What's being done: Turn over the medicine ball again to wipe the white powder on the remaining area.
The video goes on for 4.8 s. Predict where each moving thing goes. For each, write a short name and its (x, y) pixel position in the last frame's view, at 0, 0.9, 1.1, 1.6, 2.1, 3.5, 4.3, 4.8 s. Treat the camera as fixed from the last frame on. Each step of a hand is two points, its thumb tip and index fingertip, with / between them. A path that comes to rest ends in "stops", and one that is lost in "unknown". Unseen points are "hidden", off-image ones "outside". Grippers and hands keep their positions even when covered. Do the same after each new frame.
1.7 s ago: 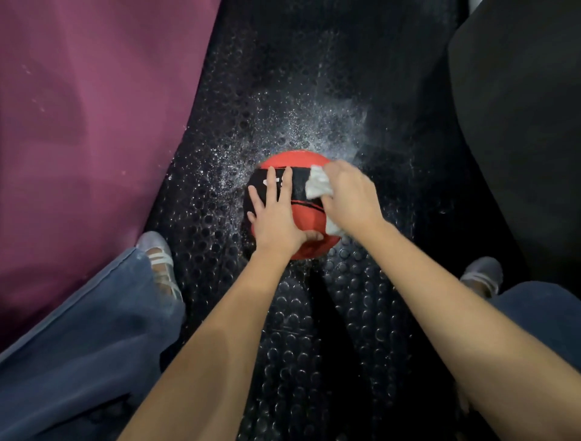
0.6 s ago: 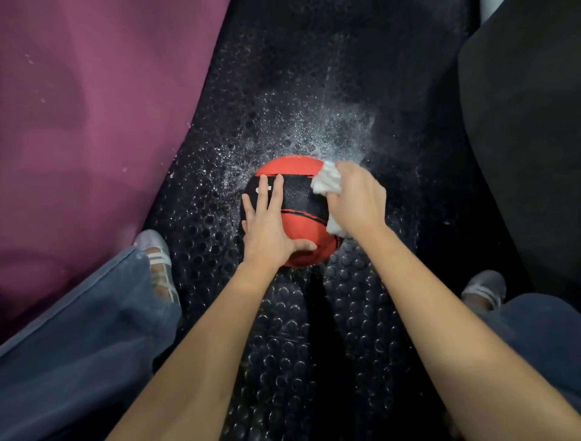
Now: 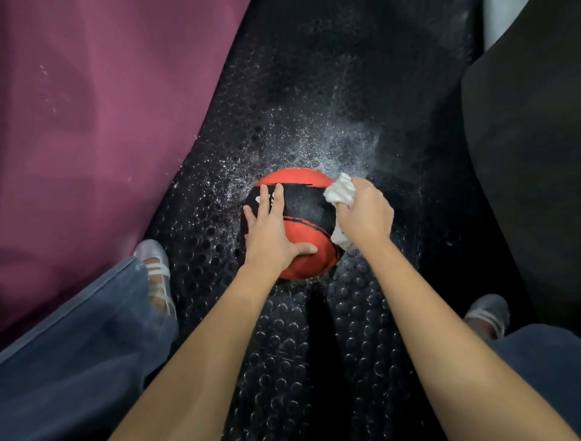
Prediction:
white cloth: (340, 199) (317, 225) (326, 199) (304, 227) (318, 205) (350, 219) (347, 215) (345, 232)
left hand: (317, 246)/(275, 179) (316, 244)/(271, 180) (317, 248)/(274, 183) (307, 250)/(269, 187) (315, 264)/(267, 199) (313, 263)/(291, 187) (309, 268)/(289, 192) (309, 262)/(284, 188)
right hand: (349, 202)/(350, 186) (328, 236)/(322, 210) (340, 201)/(336, 188) (320, 237)/(310, 219) (331, 206)/(321, 187) (354, 217)/(355, 207) (348, 212)/(351, 206) (348, 228)/(351, 219)

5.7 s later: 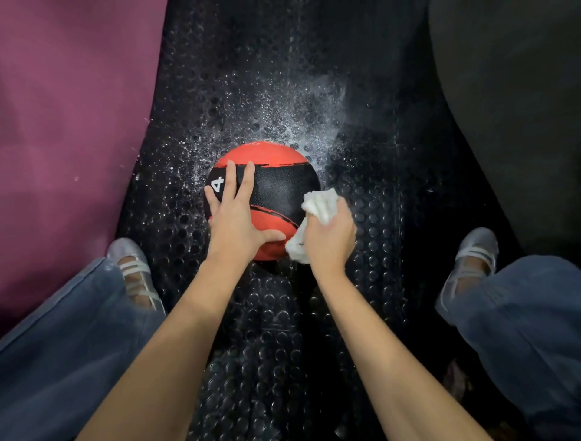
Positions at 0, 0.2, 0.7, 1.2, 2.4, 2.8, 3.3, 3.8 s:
red and black medicine ball: (263, 201) (260, 200) (246, 199) (245, 201) (247, 197) (246, 194) (247, 190) (252, 189)
white cloth: (314, 216) (322, 211) (305, 209) (300, 204) (310, 175) (293, 200) (292, 229) (311, 206)
left hand: (284, 233)/(248, 157) (274, 235)/(242, 155) (258, 235)/(229, 152) (262, 238)/(229, 157) (261, 238)/(239, 148) (259, 233)/(230, 145) (260, 225)/(232, 138) (267, 225)/(256, 142)
right hand: (314, 213)/(322, 201) (325, 204)/(335, 195) (306, 209)/(316, 194) (304, 202)/(307, 190) (313, 171)/(312, 164) (296, 207)/(300, 182) (292, 233)/(301, 218) (313, 198)/(323, 190)

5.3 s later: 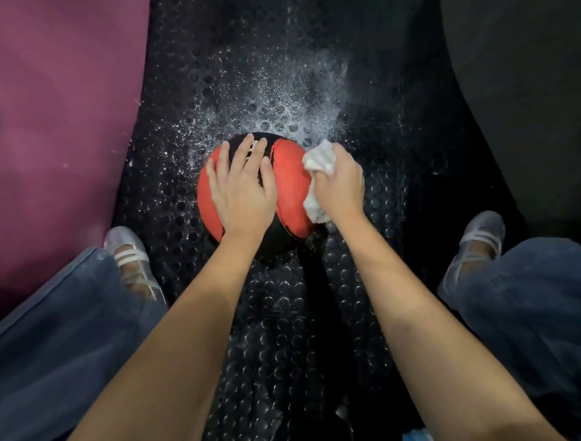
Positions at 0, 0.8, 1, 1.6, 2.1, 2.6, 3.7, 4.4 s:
white cloth: (317, 173) (323, 200) (323, 208) (325, 211) (331, 191) (313, 161) (326, 196) (273, 163)
left hand: (262, 158)/(258, 140) (258, 150)/(254, 135) (252, 152)/(250, 136) (247, 161)/(247, 142) (255, 164)/(253, 145) (260, 158)/(257, 134) (249, 162)/(243, 139) (237, 168)/(239, 147)
right hand: (322, 171)/(321, 157) (328, 198)/(335, 179) (326, 204)/(337, 185) (325, 202)/(335, 194) (329, 183)/(326, 181) (313, 155)/(317, 140) (329, 187)/(334, 167) (281, 159)/(268, 137)

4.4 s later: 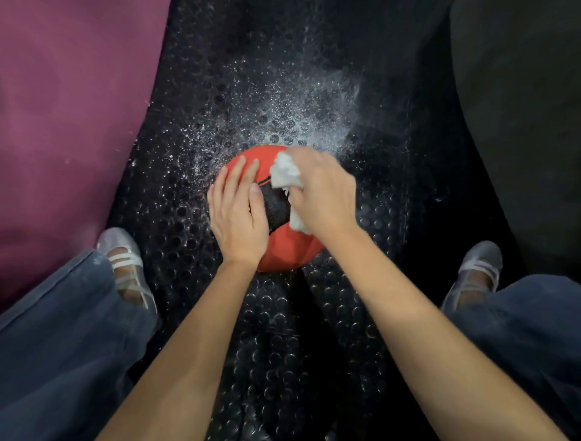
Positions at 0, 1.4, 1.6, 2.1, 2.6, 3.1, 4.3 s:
white cloth: (288, 180) (313, 147) (340, 188) (380, 231) (370, 210) (383, 274) (352, 231)
left hand: (250, 182)/(252, 160) (251, 159)/(252, 142) (256, 160)/(261, 142) (271, 197)/(232, 167) (394, 235)/(356, 186) (371, 244)/(367, 248) (343, 240)/(347, 208)
right hand: (296, 177)/(285, 154) (305, 138)/(308, 128) (327, 178)/(330, 174) (380, 203)/(384, 214) (365, 217)/(365, 191) (394, 259)/(377, 227) (362, 230)/(358, 204)

